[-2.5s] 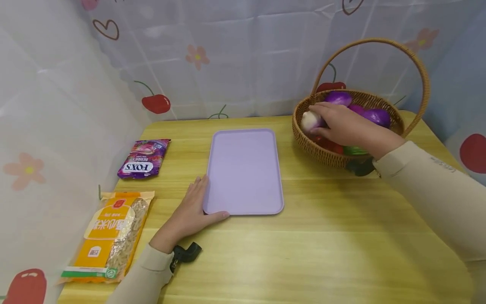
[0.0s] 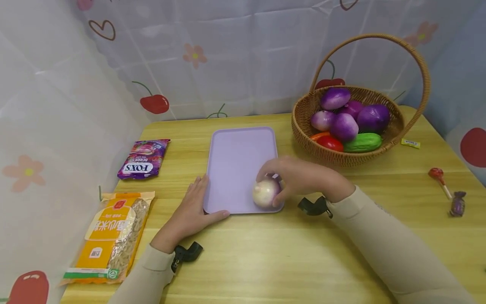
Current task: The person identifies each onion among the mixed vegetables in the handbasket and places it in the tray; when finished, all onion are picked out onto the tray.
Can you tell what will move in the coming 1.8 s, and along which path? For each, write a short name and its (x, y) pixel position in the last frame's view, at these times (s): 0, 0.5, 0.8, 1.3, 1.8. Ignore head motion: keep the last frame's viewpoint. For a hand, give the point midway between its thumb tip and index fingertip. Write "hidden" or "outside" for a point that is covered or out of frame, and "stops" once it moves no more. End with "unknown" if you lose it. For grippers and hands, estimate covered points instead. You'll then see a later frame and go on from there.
right hand: (269, 195) (275, 197) (276, 194) (274, 180) (302, 114)

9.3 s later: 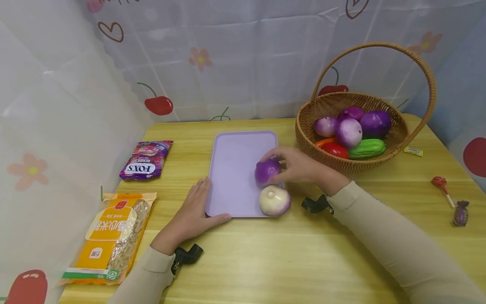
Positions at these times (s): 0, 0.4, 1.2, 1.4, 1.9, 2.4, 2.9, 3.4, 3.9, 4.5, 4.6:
right hand: (267, 172) (267, 171) (269, 168) (268, 166) (271, 148) (297, 119) (327, 104) (344, 103) (343, 111) (341, 123) (340, 126)

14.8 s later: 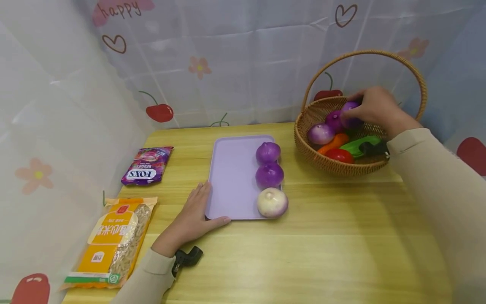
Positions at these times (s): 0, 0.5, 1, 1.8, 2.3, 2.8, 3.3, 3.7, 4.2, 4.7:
large dark purple onion: (352, 115) (330, 113) (315, 117) (273, 144) (248, 173) (237, 195) (230, 198) (226, 200) (230, 202) (232, 203)
right hand: (347, 108) (324, 108) (308, 111) (266, 143) (240, 174) (230, 196) (222, 200) (220, 201) (221, 202) (224, 187)

